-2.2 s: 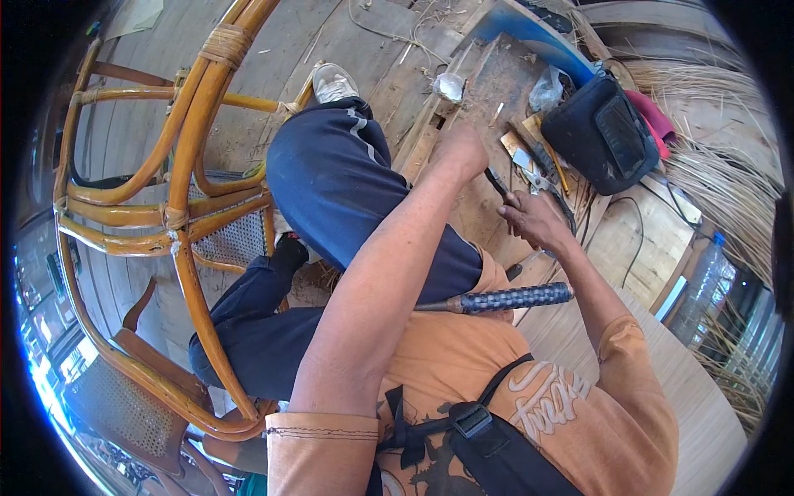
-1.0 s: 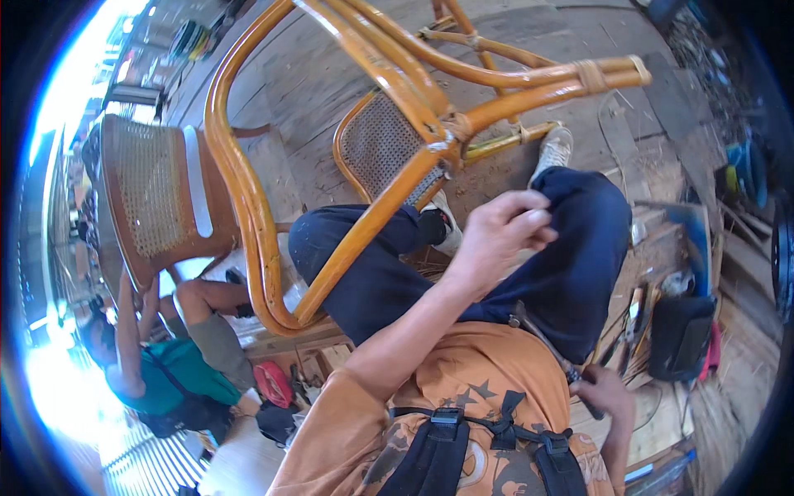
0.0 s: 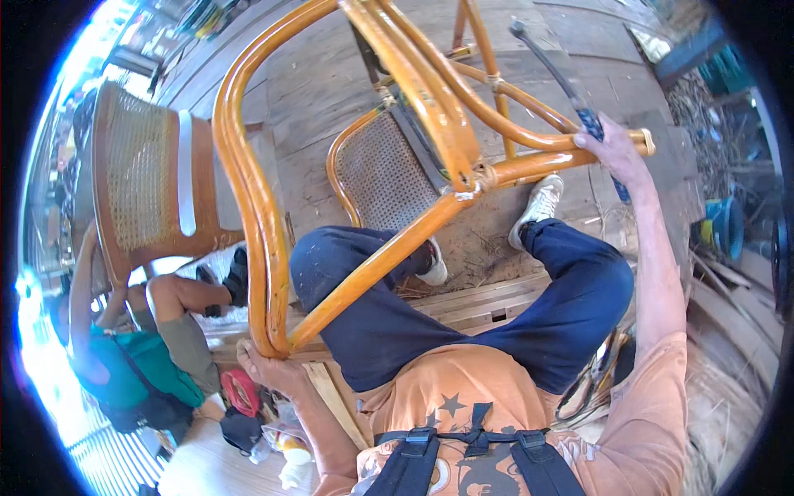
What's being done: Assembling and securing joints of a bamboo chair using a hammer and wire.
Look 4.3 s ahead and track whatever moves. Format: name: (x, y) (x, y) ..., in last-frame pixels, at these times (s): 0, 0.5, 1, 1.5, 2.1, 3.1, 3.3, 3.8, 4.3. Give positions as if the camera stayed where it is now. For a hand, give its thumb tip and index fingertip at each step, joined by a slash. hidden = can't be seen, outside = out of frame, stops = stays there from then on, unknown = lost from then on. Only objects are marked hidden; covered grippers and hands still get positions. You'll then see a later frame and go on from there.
orange bamboo chair with woven cane back: (422, 143) (414, 147) (404, 142) (412, 140) (408, 140) (409, 135) stops
hammer with blue patterned grip: (581, 109) (579, 110) (572, 116) (565, 107) (561, 107) (589, 142) (559, 207) (497, 249) (490, 249)
left hand: (244, 342)/(244, 337) (233, 338)/(236, 325) (324, 210)/(301, 193) (420, 116)/(411, 109) (420, 115)/(409, 112) (430, 114)/(413, 108) (431, 113)/(417, 109) (431, 114)/(420, 111) (426, 117)/(411, 108)
right hand: (579, 137)/(589, 131) (571, 137)/(586, 130) (571, 147)/(585, 128) (574, 146)/(585, 124) (574, 144)/(586, 129) (578, 174)/(596, 159) (561, 239)/(564, 237) (501, 285)/(511, 260) (496, 271)/(503, 256)

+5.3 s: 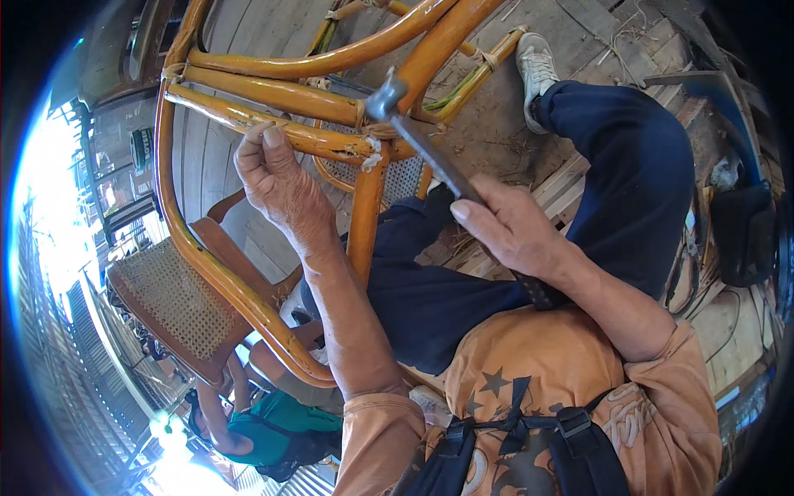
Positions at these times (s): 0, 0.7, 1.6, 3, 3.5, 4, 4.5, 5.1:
orange bamboo chair with woven cane back: (325, 124) (314, 134) (313, 147) (294, 32) (320, 43) (278, 60) (289, 84) (285, 81)
hammer with blue patterned grip: (459, 184) (505, 155) outside (463, 162) (640, 120) outside (640, 27) (626, 19)
left hand: (273, 130)/(270, 127) (256, 148)/(256, 140) (347, 362)/(335, 350) (78, 300)/(78, 280) (67, 315)/(73, 302) (104, 319)/(101, 300) (141, 279)/(138, 261) (104, 246)/(101, 227)
right hand: (459, 209)/(470, 217) (491, 183)/(498, 192) outside (441, 170)/(447, 164) (612, 123)/(607, 135) outside outside outside

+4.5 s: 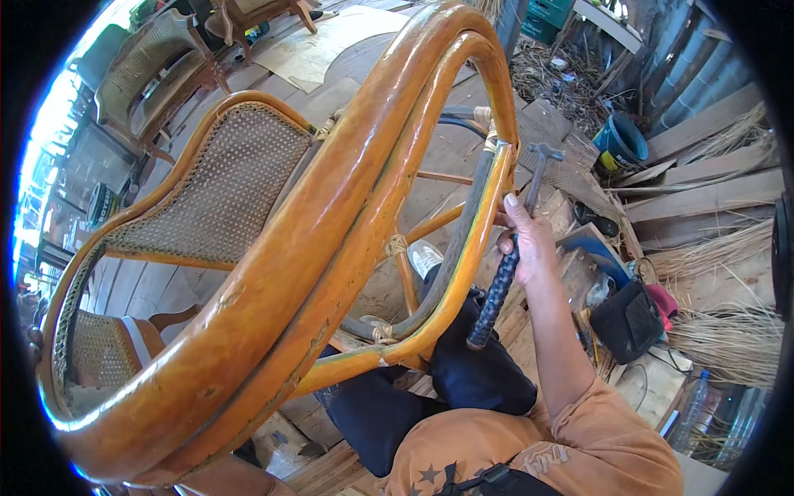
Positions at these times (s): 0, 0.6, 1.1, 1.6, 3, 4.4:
orange bamboo chair with woven cane back: (335, 254) (342, 253) (301, 283) (289, 282) (308, 302) (324, 312)
hammer with blue patterned grip: (519, 233) (512, 231) (475, 214) (500, 229) (477, 338) (439, 358)
left hand: (98, 337)/(99, 318) (87, 276)/(88, 255) unknown
right hand: (511, 193)/(500, 210) (497, 198)/(494, 213) (460, 169)/(463, 188) (490, 193)/(488, 199) (486, 378)/(485, 350) (479, 391)/(478, 366)

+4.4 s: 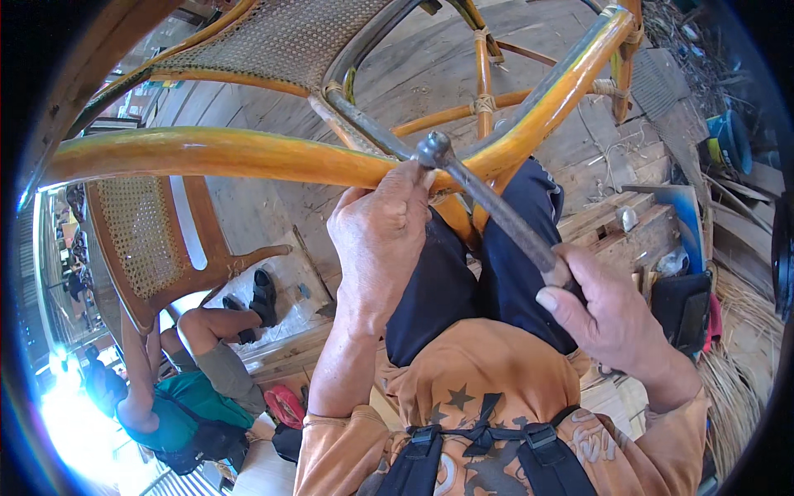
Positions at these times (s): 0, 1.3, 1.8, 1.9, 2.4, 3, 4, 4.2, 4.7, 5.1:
orange bamboo chair with woven cane back: (391, 130) (395, 140) (402, 141) stops
hammer with blue patterned grip: (521, 236) (535, 247) (559, 239) (550, 240) (548, 240) (539, 247) (550, 234) (502, 247) (525, 238) (527, 237)
left hand: (424, 180)/(420, 169) (419, 195)/(427, 164) (420, 197)/(429, 167) (418, 196)/(428, 168) (418, 195)/(429, 170) (190, 180)/(208, 149) (187, 153)/(254, 125) (187, 154)/(252, 125) (182, 157)/(253, 126) (179, 154)/(251, 125)
right hand: (553, 300)/(561, 267) (532, 313)/(539, 280) (542, 315)/(547, 282) (534, 314)/(538, 280) (539, 312)/(543, 280) (537, 311)/(543, 282) (533, 313)/(540, 278) (523, 313)/(534, 272) stops

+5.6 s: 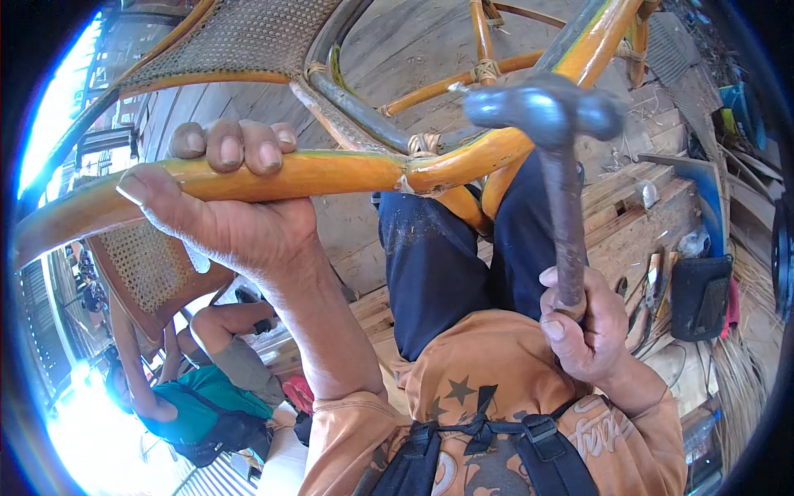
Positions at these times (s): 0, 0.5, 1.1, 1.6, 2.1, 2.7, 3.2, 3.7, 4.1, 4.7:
orange bamboo chair with woven cane back: (382, 129) (386, 131) (381, 131) (350, 146) (332, 149) (328, 152) (316, 158) (319, 158) (321, 156) (359, 145)
hammer with blue patterned grip: (567, 229) (498, 242) (538, 229) (590, 222) (535, 239) (546, 232) (513, 243) (534, 236) (533, 238) (586, 203)
left hand: (121, 214)/(196, 149) (126, 206)/(197, 153) (124, 208)/(199, 153) (132, 206)/(205, 142) (137, 199)/(216, 132) (135, 198)/(215, 134) (135, 203)/(215, 134) (136, 201)/(216, 134) (135, 197)/(213, 134) (340, 236)/(282, 184)
right hand: (532, 318)/(543, 274) (513, 311)/(524, 267) (522, 313)/(533, 267) (554, 277)/(563, 255) (525, 292)/(530, 264) (522, 291)/(528, 260) (519, 291)/(522, 261) (521, 293)/(524, 265) (516, 291)/(523, 264) (563, 236)/(569, 233)

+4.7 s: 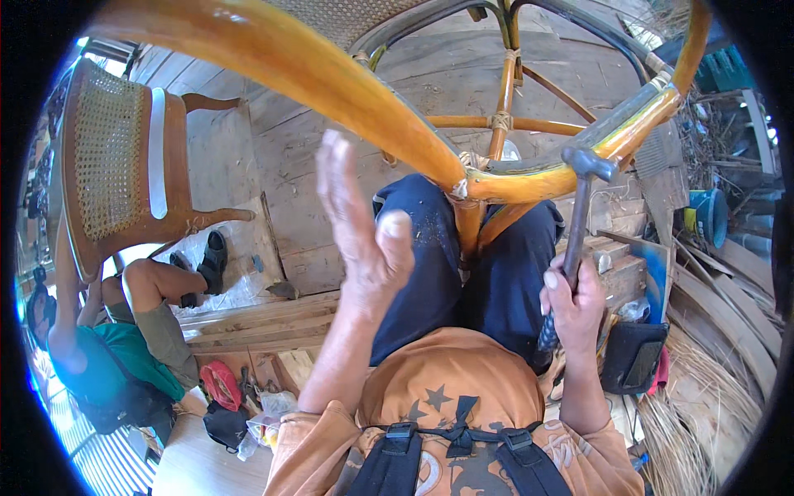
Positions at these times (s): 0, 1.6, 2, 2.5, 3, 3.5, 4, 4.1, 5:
orange bamboo chair with woven cane back: (447, 136) (431, 59) (427, 58) (428, 61) (431, 68) (428, 70) (429, 72) (425, 71) (435, 66)
hammer with blue patterned grip: (573, 248) (658, 91) (637, 62) (637, 60) (636, 69) (637, 71) (637, 69) (634, 67) (636, 79)
left hand: (395, 208)/(343, 139) (438, 178)/(408, 123) (473, 166)/(438, 106) (459, 148)/(428, 95) (464, 148)/(419, 98) (464, 158)/(418, 106) (339, 265)/(328, 261) (355, 293)/(347, 296) (372, 101)/(341, 80)
right hand: (550, 270)/(554, 269) (645, 75)/(644, 78) (619, 41)/(617, 32) (619, 41)/(618, 29) (621, 43)/(618, 28) (621, 45)/(619, 32) (623, 45)/(620, 31) (621, 44)/(619, 29) (621, 49)/(620, 38)

